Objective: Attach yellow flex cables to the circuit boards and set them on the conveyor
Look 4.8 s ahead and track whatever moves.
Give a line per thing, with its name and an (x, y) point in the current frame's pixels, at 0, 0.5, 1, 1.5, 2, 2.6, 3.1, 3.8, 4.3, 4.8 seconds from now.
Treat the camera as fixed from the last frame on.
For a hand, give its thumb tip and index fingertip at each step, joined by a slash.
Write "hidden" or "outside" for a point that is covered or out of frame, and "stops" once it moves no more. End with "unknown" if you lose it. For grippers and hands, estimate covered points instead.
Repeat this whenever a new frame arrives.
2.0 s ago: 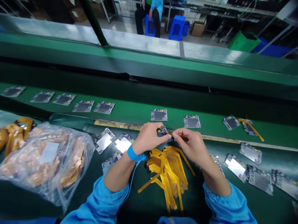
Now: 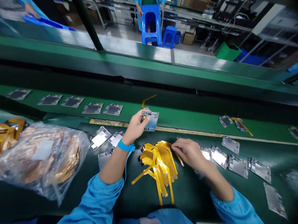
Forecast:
dark circuit board: (150, 121) (139, 119) (134, 118) (139, 118) (134, 118) (141, 123) (141, 126) (142, 128) (144, 131) (142, 128)
yellow flex cable: hidden (140, 162) (123, 156) (141, 150) (137, 130) (150, 122) (149, 124) (147, 127) (153, 133) (143, 127)
left hand: (151, 117)/(151, 114) (145, 115)/(146, 115) (142, 116)/(141, 118) (145, 119)/(146, 120) (142, 118)/(141, 120) (149, 125)/(145, 128) (150, 126)/(145, 129) (153, 128)/(147, 130) (159, 131)/(148, 131) (157, 126)/(146, 129)
right hand: (174, 147)/(172, 149) (153, 156)/(155, 159) (154, 126)/(152, 129) (153, 125)/(151, 127) (153, 130)/(152, 133) (158, 122)/(157, 125) (157, 124)/(156, 127) (157, 127)/(157, 131) (161, 130)/(163, 128) (159, 125)/(162, 118)

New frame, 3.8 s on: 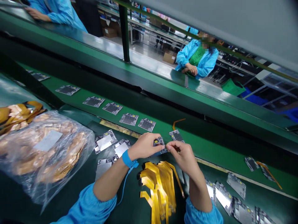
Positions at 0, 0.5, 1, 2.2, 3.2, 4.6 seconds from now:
dark circuit board: (160, 145) (158, 148) (157, 145) (184, 129) stops
dark circuit board: (147, 124) (147, 124) (147, 124) (157, 131) (151, 132) (140, 123)
yellow flex cable: (173, 148) (169, 154) (165, 148) (183, 130) stops
left hand: (164, 146)/(158, 147) (169, 150)/(157, 147) (168, 145)/(156, 144) (144, 119)/(145, 119) (157, 133)/(155, 138) (144, 120)/(139, 122)
right hand: (169, 146)/(166, 150) (170, 150)/(170, 147) (171, 145)/(173, 137) (161, 136)/(167, 129) (167, 134)/(164, 133) (151, 168)/(153, 162)

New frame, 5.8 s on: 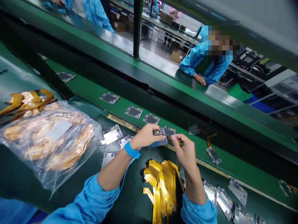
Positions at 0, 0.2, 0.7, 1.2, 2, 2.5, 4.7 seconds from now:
dark circuit board: (151, 119) (151, 119) (151, 119) (151, 119) (151, 119) (151, 119) (121, 146)
left hand: (165, 136)/(155, 136) (165, 137)/(154, 136) (165, 137)/(154, 136) (165, 139)/(155, 137) (166, 139)/(154, 136) (167, 131)/(162, 134) (195, 187)/(195, 177)
right hand: (173, 137)/(171, 140) (172, 137)/(170, 140) (172, 139)/(170, 142) (171, 139)/(170, 143) (171, 140)/(169, 144) (173, 137)/(171, 138) (134, 151)/(126, 133)

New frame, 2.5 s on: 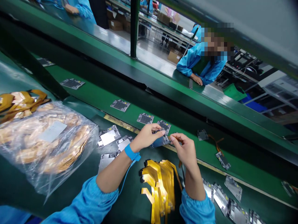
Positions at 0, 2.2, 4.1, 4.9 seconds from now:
dark circuit board: (164, 126) (123, 147) (107, 148) (107, 148)
left hand: (165, 131)/(160, 134) (192, 185)/(192, 176) (191, 178)/(190, 171) (173, 145)/(173, 140)
right hand: (171, 137)/(169, 138) (132, 152)/(124, 134) (116, 130)/(117, 128) (164, 141)/(166, 138)

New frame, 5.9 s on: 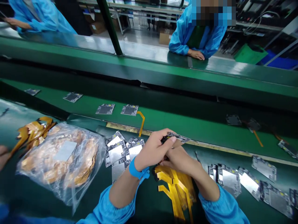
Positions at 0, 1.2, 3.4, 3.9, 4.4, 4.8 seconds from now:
dark circuit board: (176, 139) (163, 132) (175, 136) (180, 136) (198, 118) (198, 118)
dark circuit board: (105, 109) (105, 109) (105, 109) (105, 109) (105, 109) (135, 114)
yellow flex cable: (167, 162) (178, 140) hidden hidden hidden (225, 129)
left hand: (175, 136)/(176, 142) (167, 129)/(168, 132) (180, 145)/(169, 144) (180, 144)/(172, 141) (167, 133)/(166, 128) (142, 122)/(143, 114)
right hand: (162, 161)/(162, 159) (178, 140)/(174, 141) unknown

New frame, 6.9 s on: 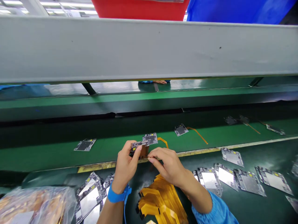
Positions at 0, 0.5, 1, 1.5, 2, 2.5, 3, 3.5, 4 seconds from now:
dark circuit board: (139, 149) (143, 149) (139, 148) (146, 156) (148, 159) stops
yellow flex cable: (156, 161) (153, 167) (149, 174) (162, 150) (161, 152) (161, 152) (163, 152) (157, 155) (155, 155)
left hand: (140, 146)/(139, 147) (141, 146)/(138, 145) (137, 147)/(134, 144) (146, 152)/(146, 152) (148, 154)/(148, 156) (149, 154)/(148, 156) (149, 154)/(147, 156) (151, 153)/(145, 155) (149, 153)/(143, 154)
right hand: (150, 159)/(148, 161) (146, 157)/(146, 156) (143, 166)/(141, 165) (158, 147)/(158, 152) (157, 148)/(157, 153) (157, 149)/(157, 154) (157, 150)/(157, 155) (153, 152)/(154, 154) (152, 151)/(153, 153)

